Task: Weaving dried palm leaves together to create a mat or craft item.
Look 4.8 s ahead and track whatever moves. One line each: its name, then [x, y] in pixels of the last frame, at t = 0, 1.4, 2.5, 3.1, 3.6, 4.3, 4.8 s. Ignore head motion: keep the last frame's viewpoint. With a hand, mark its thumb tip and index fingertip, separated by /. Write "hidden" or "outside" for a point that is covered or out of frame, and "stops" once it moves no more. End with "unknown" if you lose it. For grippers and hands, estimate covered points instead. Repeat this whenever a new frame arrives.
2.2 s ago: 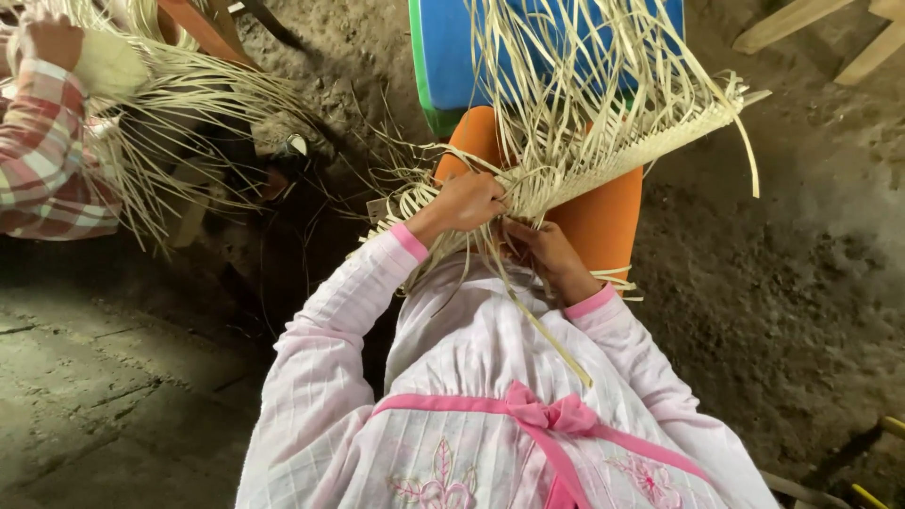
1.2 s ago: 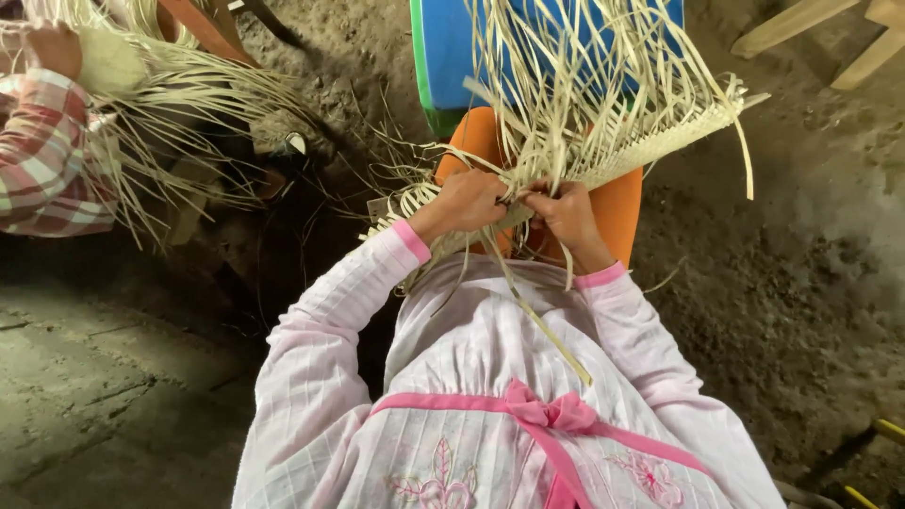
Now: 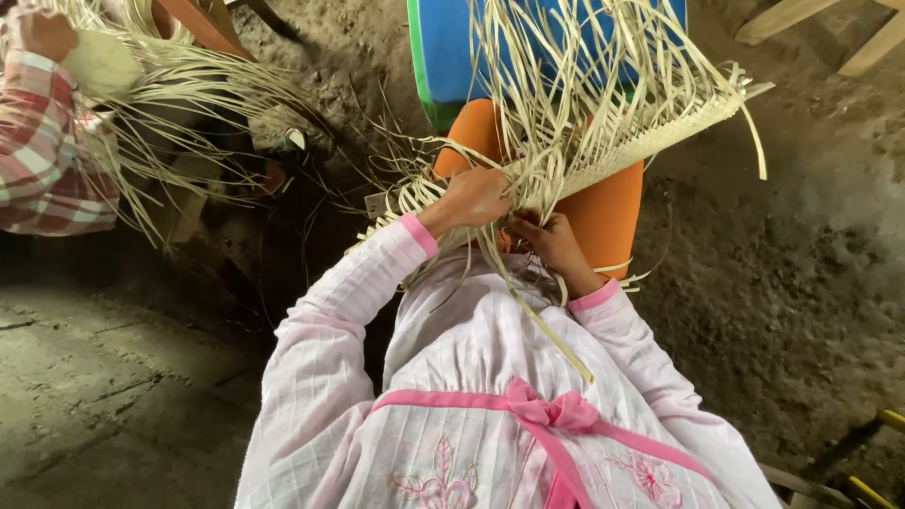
left hand: [507, 199]/[491, 210] [512, 200]/[492, 209] [503, 198]/[495, 199] [561, 117]/[558, 119] unknown

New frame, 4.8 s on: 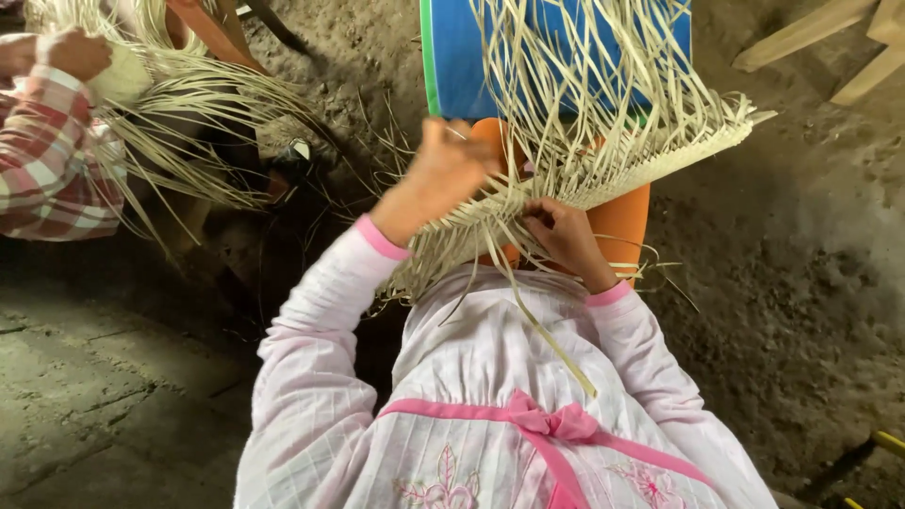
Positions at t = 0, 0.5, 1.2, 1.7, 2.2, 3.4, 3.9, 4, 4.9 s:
left hand: [473, 165]/[470, 177] [469, 145]/[485, 134] [527, 206]/[526, 206] [108, 170]/[74, 162] [533, 225]/[531, 213] [395, 142]/[411, 156] [513, 214]/[517, 205] [493, 211]/[506, 193] [513, 213]/[495, 212]
right hand: [526, 218]/[522, 209] [526, 229]/[530, 223] [546, 224]/[550, 198] [523, 251]/[532, 244] [533, 231]/[542, 229] [543, 221]/[548, 207] [537, 225]/[539, 216] [537, 225]/[539, 218] [542, 221]/[550, 217]

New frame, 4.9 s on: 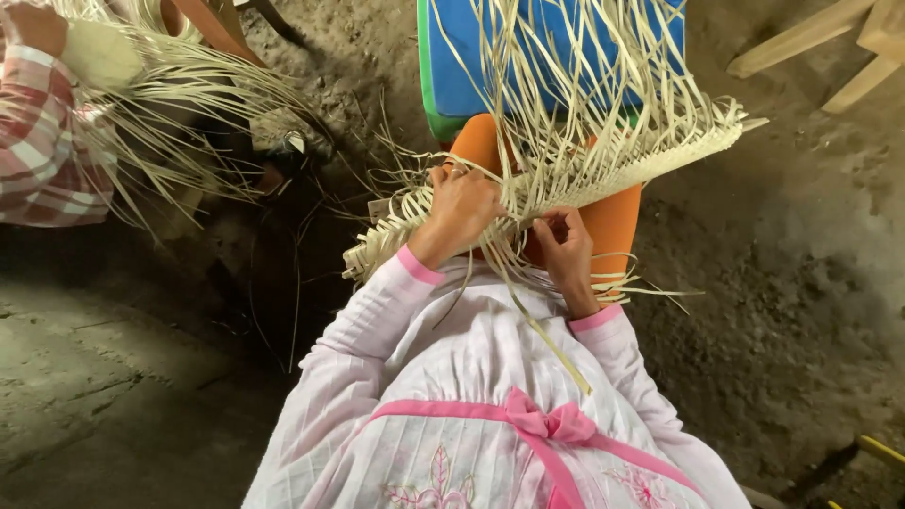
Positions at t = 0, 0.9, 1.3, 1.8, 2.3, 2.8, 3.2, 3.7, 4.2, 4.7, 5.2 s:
left hand: [507, 211]/[489, 209] [498, 210]/[480, 214] [488, 205]/[478, 212] [472, 206]/[473, 216] [477, 206]/[476, 207] [481, 198]/[476, 214] [489, 206]/[473, 215] [495, 208]/[475, 216] [480, 220]/[473, 222] [492, 217]/[482, 223] [490, 209]/[477, 222]
right hand: [536, 219]/[543, 215] [514, 201]/[521, 197] [538, 170]/[549, 168] [496, 230]/[492, 223] [491, 198]/[500, 195] [485, 231]/[485, 230] [522, 207]/[523, 201] [496, 230]/[495, 240] [504, 211]/[500, 217] [507, 202]/[505, 210] [503, 236]/[506, 234]

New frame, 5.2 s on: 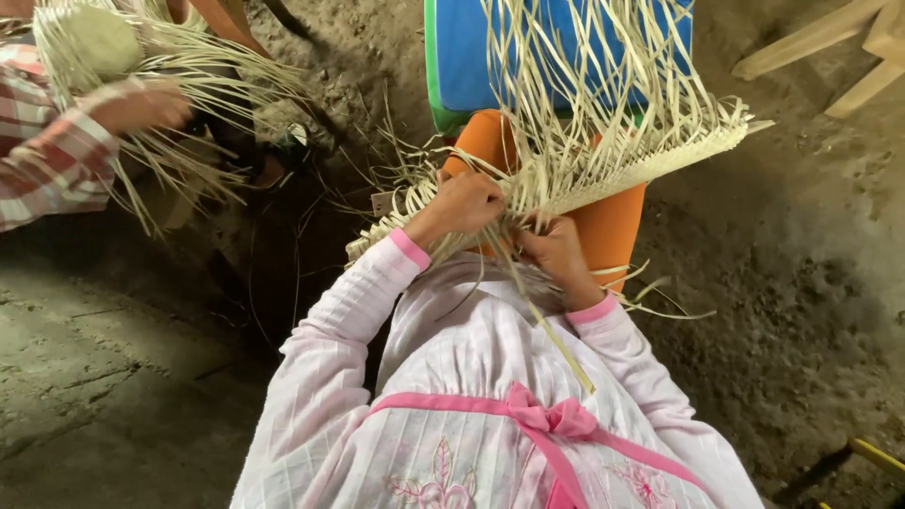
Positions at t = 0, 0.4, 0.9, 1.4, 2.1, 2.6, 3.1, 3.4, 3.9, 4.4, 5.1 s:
left hand: [499, 205]/[485, 218] [503, 206]/[489, 215] [510, 208]/[490, 217] stops
right hand: [512, 232]/[515, 231] [506, 231]/[514, 231] [503, 243]/[508, 252] [506, 230]/[506, 233] [522, 210]/[521, 211] [515, 236]/[520, 231] [540, 222]/[552, 213] [511, 238]/[510, 249] [533, 219]/[527, 220] [529, 206]/[532, 205] [524, 208]/[535, 207]

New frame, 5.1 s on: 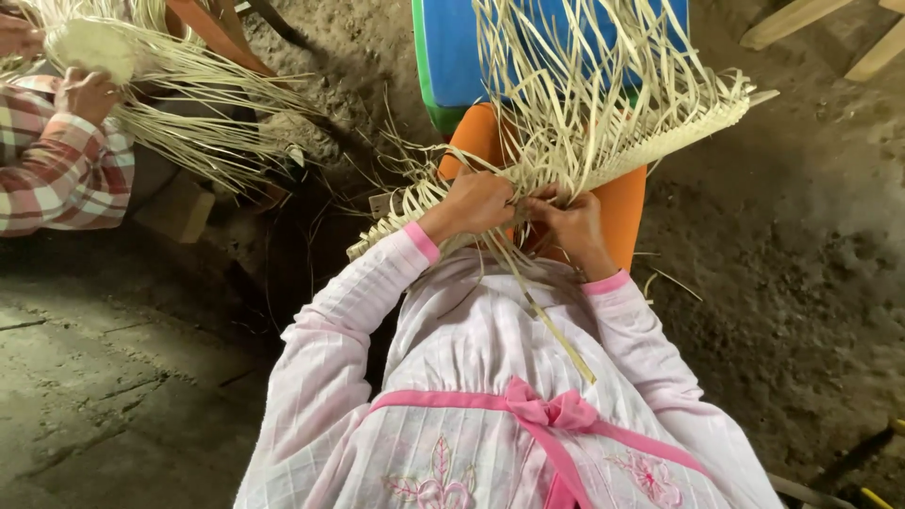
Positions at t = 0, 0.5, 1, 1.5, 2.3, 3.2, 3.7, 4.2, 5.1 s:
left hand: [508, 205]/[491, 214] [516, 205]/[499, 213] [511, 205]/[498, 210] [507, 208]/[498, 212] [514, 201]/[500, 208] [514, 204]/[511, 212] [504, 194]/[509, 204] [517, 192]/[510, 206] [561, 41]/[570, 62]
right hand: [516, 200]/[528, 198] [505, 236]/[518, 231] [513, 217]/[516, 225] [557, 187]/[566, 190] [524, 222]/[530, 217] [535, 261]/[541, 251] [804, 323]/[793, 257] [837, 297]/[849, 352] [513, 247]/[509, 249]

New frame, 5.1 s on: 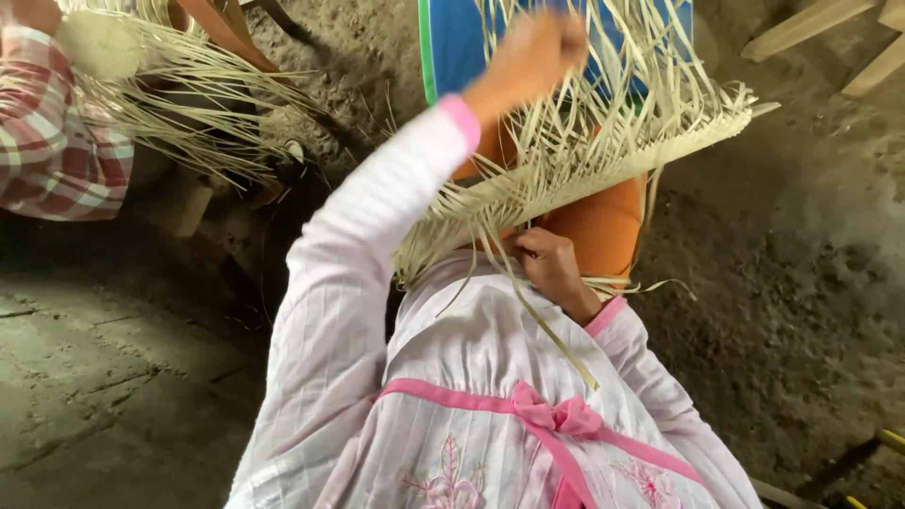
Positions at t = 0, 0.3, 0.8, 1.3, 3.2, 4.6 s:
left hand: [569, 44]/[577, 65] [507, 24]/outside [494, 180]/[500, 184] [491, 190]/[490, 186] [227, 254]/[230, 240] [188, 86]/[170, 64]
right hand: [513, 247]/[510, 249] [514, 242]/[515, 239] [536, 199]/[534, 194] [531, 205]/[520, 195] [539, 205]/[536, 196] [533, 205]/[530, 200]

